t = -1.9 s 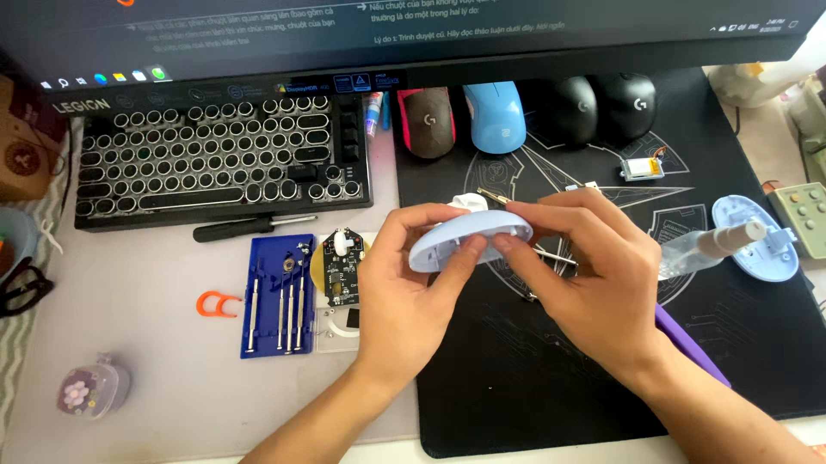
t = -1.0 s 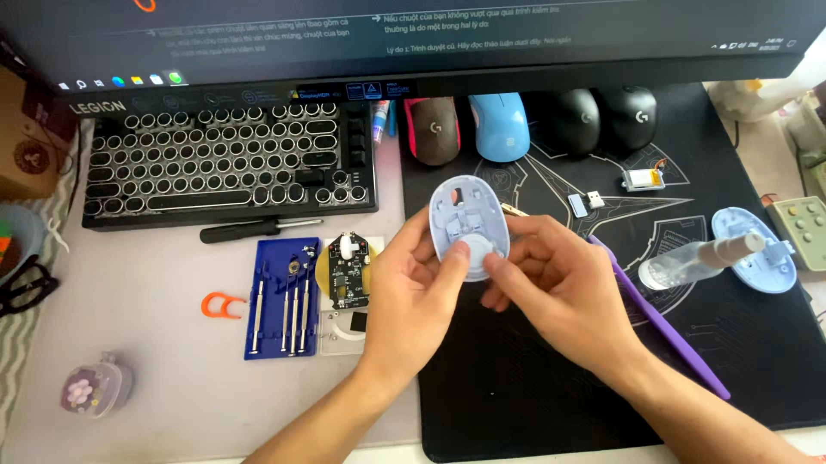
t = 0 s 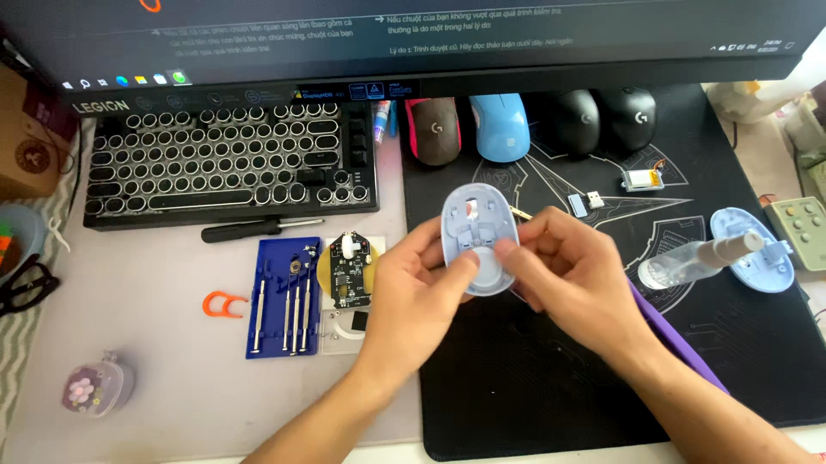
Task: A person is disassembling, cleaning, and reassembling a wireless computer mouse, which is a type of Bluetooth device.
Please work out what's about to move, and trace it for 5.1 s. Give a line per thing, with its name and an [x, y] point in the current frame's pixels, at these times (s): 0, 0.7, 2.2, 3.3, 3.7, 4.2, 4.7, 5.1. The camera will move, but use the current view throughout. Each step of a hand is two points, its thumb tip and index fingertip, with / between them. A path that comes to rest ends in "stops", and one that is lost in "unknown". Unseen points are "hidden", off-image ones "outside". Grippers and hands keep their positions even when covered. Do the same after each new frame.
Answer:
light blue mouse top shell: [480, 238] [452, 239] [450, 268] [475, 289] [467, 278] stops
small clear plastic lens: hidden hidden hidden hidden hidden [790, 310] [595, 360] [581, 353]
left hand: [476, 255]/[476, 215] [461, 256]/[453, 221] [465, 278]/[425, 228] [524, 280]/[540, 280] [528, 290]/[554, 295] [582, 369]/[608, 338] [580, 370]/[601, 341] [575, 347]/[583, 343]
right hand: [501, 247]/[516, 259] [623, 163]/[607, 175] [503, 367]/[507, 310] [768, 245]/[769, 237] [745, 253]/[753, 235] [799, 302]/[825, 289] [636, 375]/[632, 349] [682, 288]/[815, 231]

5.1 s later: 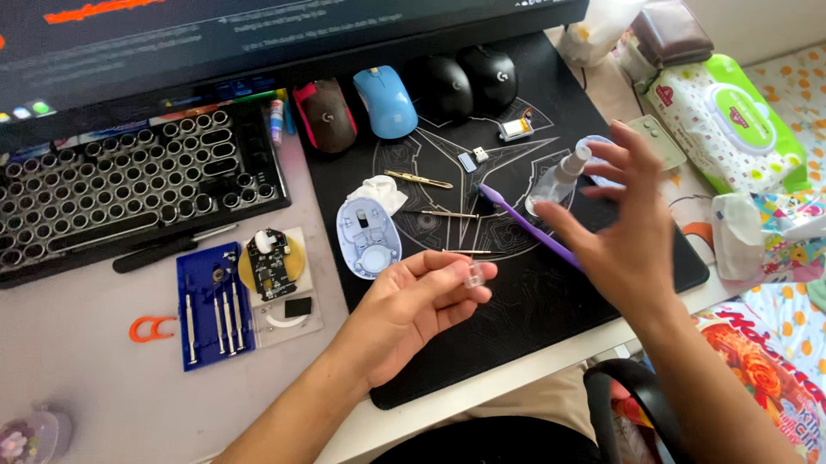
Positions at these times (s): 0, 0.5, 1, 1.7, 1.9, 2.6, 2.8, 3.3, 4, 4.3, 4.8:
small clear plastic lens: [474, 275] [482, 276] [505, 314] [498, 312] [496, 310] [495, 303] [493, 296] [489, 286] [460, 269] [458, 266] [444, 252]
clear spray bottle: [556, 183] [591, 274] [545, 341] [536, 346] [538, 341] [601, 190] [566, 162] [562, 170] stops
purple toothbrush: [538, 233] [538, 233] [538, 233] [538, 233] [538, 233] [538, 233] [538, 233] [544, 235] [522, 300] [526, 301] [514, 304]
left hand: [466, 270]/[475, 267] [471, 278]/[485, 262] [498, 311]/[508, 295] [496, 316]/[509, 296] [494, 313]/[510, 295] [491, 304]/[507, 286] [487, 294]/[503, 287] [484, 293]/[500, 273] [460, 269]/[470, 249] [459, 273]/[470, 250] [446, 260]/[449, 243]
right hand: [544, 204]/[614, 133] [594, 262]/[591, 194] [520, 346]/[522, 303] [512, 348]/[514, 318] [515, 342]/[511, 302] [575, 213]/[617, 148] [544, 180]/[580, 123] [540, 243]/[547, 235] [516, 317]/[532, 335] [514, 311]/[532, 331] [508, 310]/[530, 335]

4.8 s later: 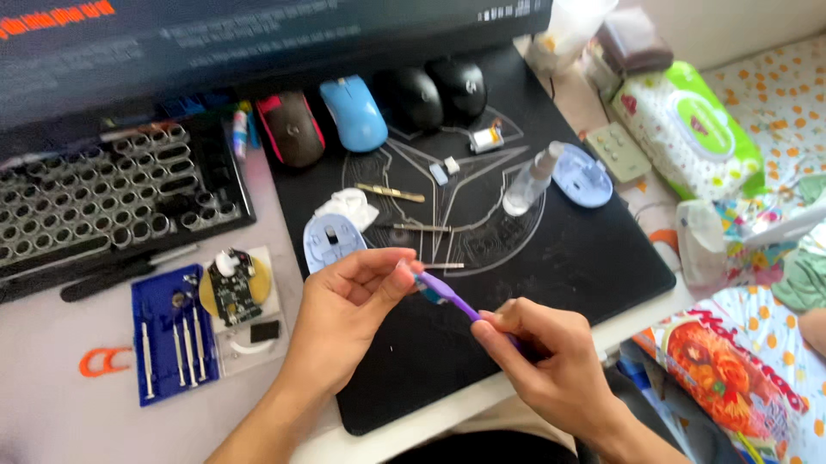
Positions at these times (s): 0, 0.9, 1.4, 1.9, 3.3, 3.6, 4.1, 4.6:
small clear plastic lens: [413, 268] [409, 286] hidden hidden hidden [291, 201] [315, 207] hidden
purple toothbrush: [483, 321] [477, 328] [473, 338] [483, 318] [509, 266] stops
crumpled white tissue: [348, 206] [348, 206] [348, 206] [348, 206] [348, 206] [348, 206] [355, 179] [415, 266]
left hand: [414, 276]/[418, 257] [427, 305]/[425, 277] [440, 330]/[438, 298] [436, 317]/[434, 291] [300, 216]/[278, 179] [298, 216]/[283, 183] [314, 220]/[308, 199] [397, 276]/[396, 260]
right hand: [478, 326]/[501, 350] [480, 338]/[500, 358] [479, 346]/[496, 354] [484, 331]/[505, 340] [342, 205]/[321, 199] [342, 182]/[329, 173] [357, 190]/[349, 169] [413, 294]/[420, 227]

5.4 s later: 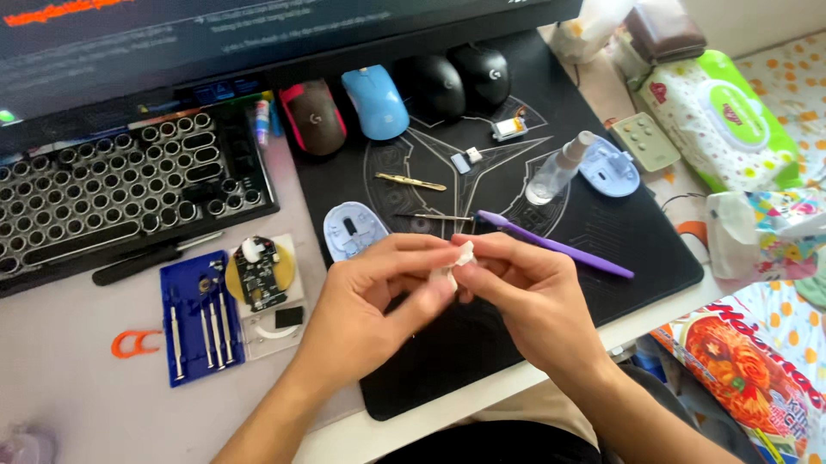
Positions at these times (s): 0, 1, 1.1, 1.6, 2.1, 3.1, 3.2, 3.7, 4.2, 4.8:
light blue mouse top shell: [355, 235] [355, 235] [355, 235] [355, 235] [355, 235] [355, 235] [351, 241] [316, 214] stops
light blue mouse base: [608, 168] [608, 168] [608, 168] [608, 168] [608, 168] [608, 168] [608, 168] [608, 168] [603, 164] [599, 225]
crumpled white tissue: [461, 259] [459, 282] [460, 284] [450, 299] [447, 299] [445, 327] [448, 331] [473, 333] [451, 291] [443, 299]
left hand: [451, 289]/[461, 257] [463, 305]/[456, 263] [465, 312]/[457, 265] [473, 320]/[459, 280] [471, 326]/[465, 276] [476, 346]/[477, 304] [477, 350]/[479, 306] [478, 363]/[484, 323] [429, 307]/[452, 270] [429, 310]/[436, 269]
right hand: [460, 273]/[452, 252] [491, 289]/[470, 293] [483, 289]/[468, 282] [470, 303]/[462, 293] [491, 301]/[477, 281] [380, 272]/[357, 226] [378, 286]/[354, 228] [354, 257]/[343, 201] [600, 200]/[599, 190] [601, 249]/[608, 242]

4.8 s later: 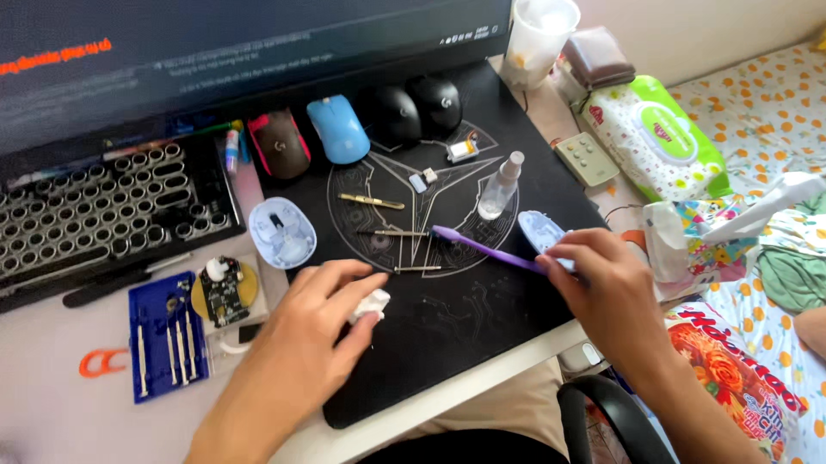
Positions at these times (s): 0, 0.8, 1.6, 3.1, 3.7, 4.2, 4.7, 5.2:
light blue mouse base: [546, 237] [417, 332] [393, 328] [384, 327] stops
purple toothbrush: [501, 255] [501, 255] [501, 255] [450, 338] [423, 364] [408, 366] [418, 364] [410, 358]
crumpled white tissue: [370, 305] [334, 276] stops
tiny white plastic switch piece: hidden hidden [422, 292] [344, 353] hidden hidden hidden hidden
left hand: [378, 321]/[386, 282] [397, 333]/[421, 323] [378, 332]/[365, 301] [348, 366]/[321, 331] [356, 377]/[297, 282] [371, 376]/[309, 281] [375, 373]/[300, 284] [367, 369]/[299, 284]
right hand: [542, 258]/[549, 252] [431, 353]/[425, 341] [432, 295]/[428, 300] [446, 331]/[450, 330] [426, 360]/[444, 365] [415, 367]/[431, 372] [423, 368]/[440, 374] [418, 362]/[436, 369]

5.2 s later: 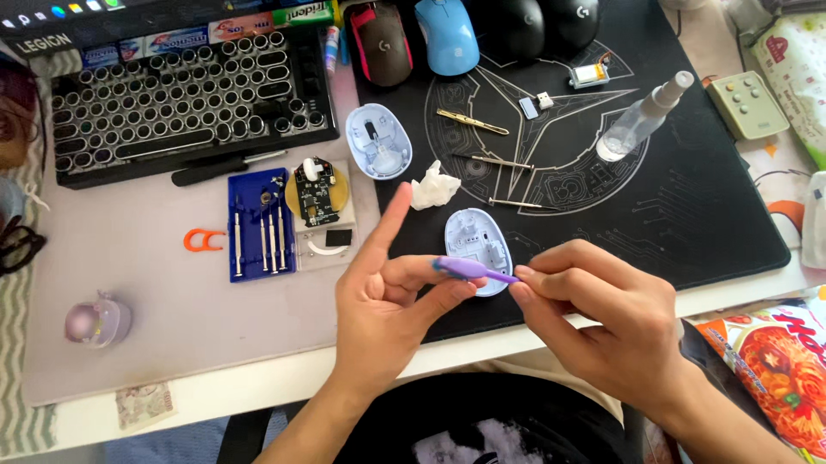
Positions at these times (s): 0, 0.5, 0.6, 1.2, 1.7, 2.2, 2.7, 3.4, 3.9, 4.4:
purple toothbrush: [521, 281] [555, 267] [546, 277] [537, 268] [519, 296] [563, 259] [629, 256] [622, 266] [653, 222] [693, 216]
tiny white plastic switch piece: hidden [460, 273] [470, 273] [475, 286] [450, 259] [427, 234] hidden hidden hidden hidden
left hand: [466, 284]/[400, 188] [454, 284]/[377, 186] [465, 294]/[393, 198] [478, 299]/[398, 203] [457, 303]/[364, 183] [433, 251]/[409, 191] [421, 195]/[429, 204] [423, 212]/[422, 227] [425, 194]/[442, 175] [421, 186]/[432, 181]
right hand: [521, 289]/[540, 301] [536, 273]/[553, 288] [512, 279]/[524, 284] [507, 274]/[489, 300] [504, 304]/[490, 274] [539, 266]/[534, 254] [604, 258]/[604, 271] [594, 268]/[589, 267] [632, 225]/[638, 213] [551, 203]/[551, 191]

